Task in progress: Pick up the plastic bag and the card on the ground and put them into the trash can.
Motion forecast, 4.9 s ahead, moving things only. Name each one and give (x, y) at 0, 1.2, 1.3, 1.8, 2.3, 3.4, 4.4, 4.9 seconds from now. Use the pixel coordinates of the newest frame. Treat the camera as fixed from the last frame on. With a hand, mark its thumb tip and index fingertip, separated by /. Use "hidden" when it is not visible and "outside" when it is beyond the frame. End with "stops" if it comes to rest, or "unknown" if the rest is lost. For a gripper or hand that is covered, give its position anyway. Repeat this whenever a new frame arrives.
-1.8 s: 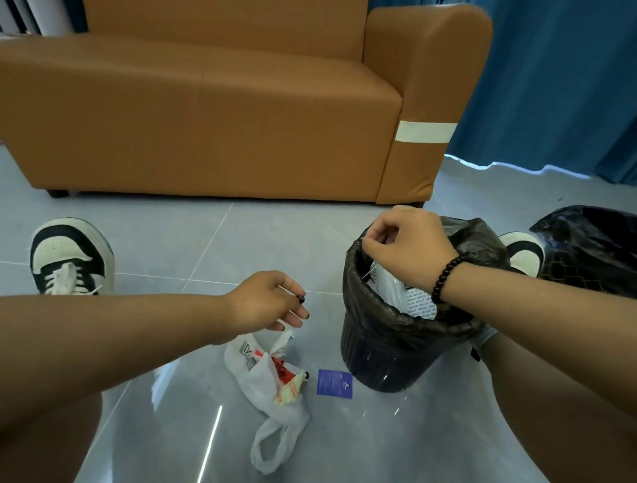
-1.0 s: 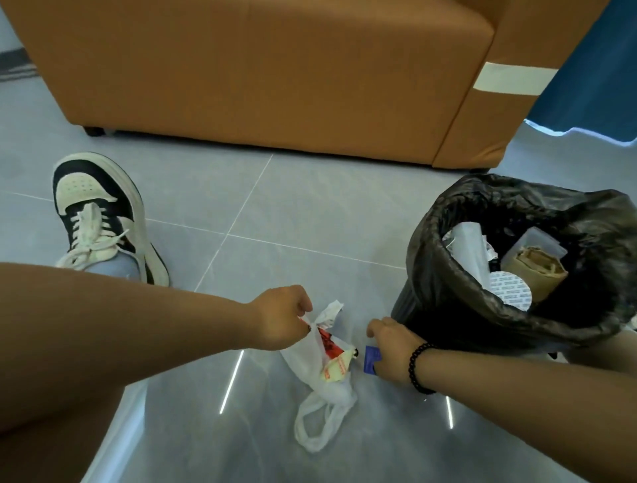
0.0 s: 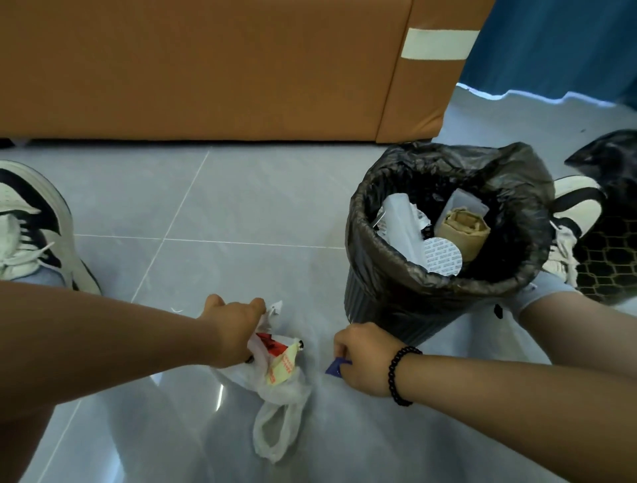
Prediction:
white printed plastic bag: (274, 370) (306, 270) (310, 266) (350, 148) (371, 95) (439, 52) (450, 82) (577, 44)
small blue card: (337, 367) (401, 248) stops
left hand: (258, 343)/(264, 309) (263, 235)/(285, 163) (260, 220)/(279, 123) (277, 117)/outside (310, 59)/(302, 47) (343, 112)/(347, 114) (382, 125)/(380, 103) (460, 114)/(472, 87)
right hand: (340, 360)/(336, 357) (371, 179)/(362, 159) (339, 193)/(334, 169) (375, 107)/(361, 88) (426, 125)/(409, 122) (473, 68)/(444, 78) (459, 106)/(446, 102) (556, 109)/(547, 122)

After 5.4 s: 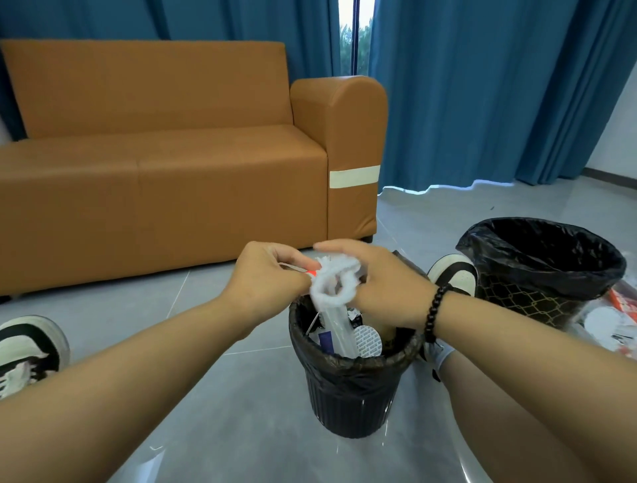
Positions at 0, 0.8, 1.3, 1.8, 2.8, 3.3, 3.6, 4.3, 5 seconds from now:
white printed plastic bag: (334, 279) (351, 343) (363, 356) (340, 345) (384, 301) stops
black ribbed trash can: (353, 354) (356, 341) (353, 343) (338, 355) (300, 355) (390, 330) (396, 300) (444, 223) (472, 215)
left hand: (314, 283)/(319, 276) (303, 311)/(294, 316) (296, 323)/(294, 338) (263, 331)/(261, 349) (164, 302)/(163, 320) (339, 276)/(329, 285) (343, 266)/(339, 280) (391, 230)/(393, 234) (432, 213)/(437, 227)
right hand: (327, 280)/(313, 262) (356, 340)/(348, 313) (366, 342)/(359, 333) (362, 336)/(330, 327) (408, 341)/(371, 328) (425, 299)/(425, 298) (414, 280)/(413, 284) (469, 211)/(461, 204) (570, 247)/(578, 220)

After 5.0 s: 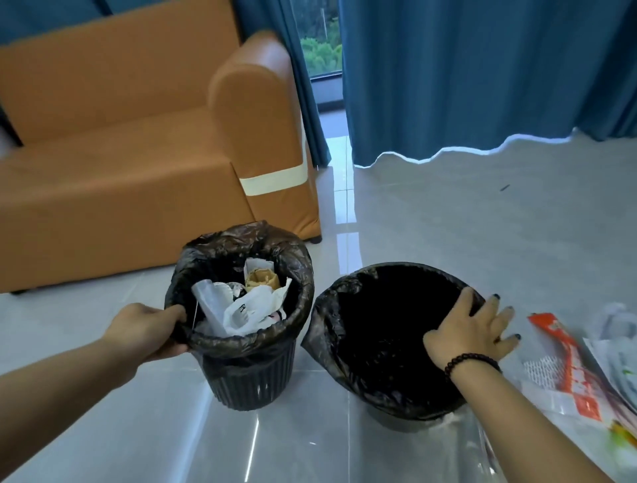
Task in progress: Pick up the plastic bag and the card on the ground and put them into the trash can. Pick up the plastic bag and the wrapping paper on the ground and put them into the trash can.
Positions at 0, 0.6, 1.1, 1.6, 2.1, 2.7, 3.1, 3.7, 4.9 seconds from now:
black ribbed trash can: (244, 314) (195, 232) (166, 159) (327, 213) (344, 349) (337, 342) (308, 334) stops
gold-patterned black trash can: (393, 344) (356, 339) (234, 299) (228, 291) stops
frosted translucent plastic bag: hidden hidden (330, 391) (330, 391) (330, 391) (347, 430) (307, 383) (305, 322) (282, 316)
left hand: (183, 315)/(184, 334) (135, 252)/(132, 261) (130, 182)/(124, 196) (284, 234)/(279, 242) (303, 358)/(301, 370) (305, 368)/(305, 371) (316, 357)/(319, 336) (364, 354)/(376, 353) (326, 325)/(341, 316)
right hand: (434, 336)/(472, 291) (404, 365)/(405, 363) (249, 317)/(262, 318) (433, 358)/(431, 357) (428, 478)/(432, 457) outside/(442, 469) (509, 396)/(488, 377) (431, 364)/(425, 348) (352, 342)/(373, 315)

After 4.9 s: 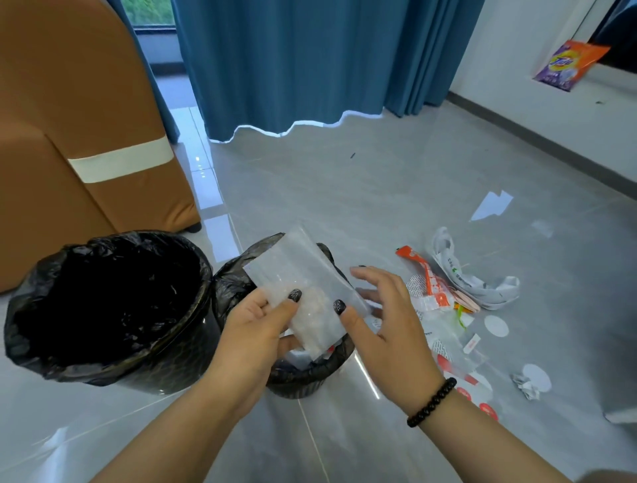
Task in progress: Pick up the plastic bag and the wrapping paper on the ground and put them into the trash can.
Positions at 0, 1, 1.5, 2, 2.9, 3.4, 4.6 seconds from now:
frosted translucent plastic bag: (307, 291) (309, 313) (344, 313) (344, 317) (280, 291) (280, 295) (275, 300)
clear tulip-print wrapper with red header: (468, 388) (468, 388) (468, 388) (468, 388) (468, 388) (468, 388) (463, 401)
left hand: (297, 299)/(307, 286) (303, 297)/(309, 306) (316, 297)/(329, 311) (315, 302)/(330, 320) (271, 297)/(268, 312) (284, 302)/(266, 302) (420, 433)/(428, 435)
right hand: (338, 303)/(345, 272) (334, 355)/(309, 313) (351, 324)/(349, 309) (358, 340)/(340, 335) (326, 365)/(318, 340) (354, 395)/(350, 362) (466, 419)/(480, 381)

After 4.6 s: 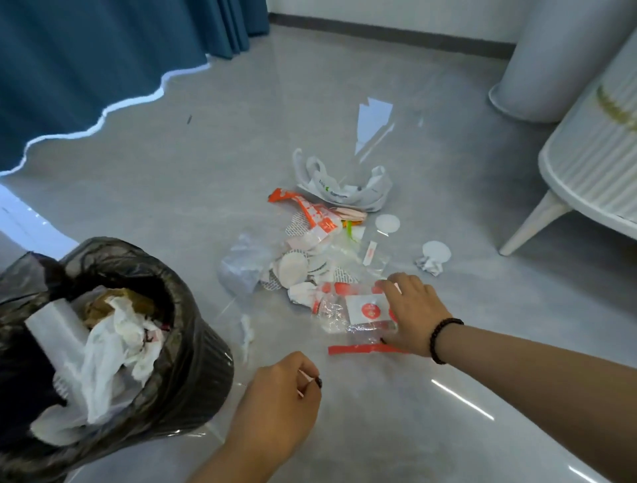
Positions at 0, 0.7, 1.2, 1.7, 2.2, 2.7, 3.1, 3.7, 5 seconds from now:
clear tulip-print wrapper with red header: (360, 319) (268, 209) hidden outside hidden outside outside outside outside
left hand: (313, 389)/(321, 387) (196, 336)/(184, 314) (48, 326)/(45, 214) outside outside outside outside outside outside
right hand: (378, 332)/(378, 286) (298, 192)/(316, 201) (89, 400)/(139, 379) (104, 203)/(100, 148) outside/(16, 75) outside outside/(72, 146) (141, 177)/(52, 158) (65, 203)/(44, 150)

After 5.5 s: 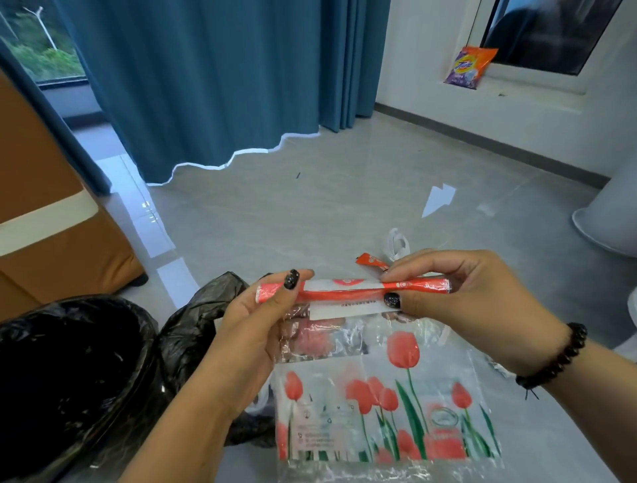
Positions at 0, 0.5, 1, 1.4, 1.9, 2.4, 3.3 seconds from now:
clear tulip-print wrapper with red header: (368, 359) (352, 348) (368, 348) (366, 335) (377, 325) (348, 302) (347, 308)
left hand: (301, 283)/(314, 273) (294, 297)/(293, 285) (298, 302)/(314, 290) (327, 318)/(316, 283) (315, 305)/(332, 287) (319, 319)/(307, 273) (307, 340)/(313, 295)
right hand: (389, 303)/(381, 283) (371, 295)/(362, 251) (388, 313)/(382, 292) (401, 307)/(387, 258) (412, 300)/(406, 288) (387, 292)/(386, 271) (393, 303)/(380, 290)

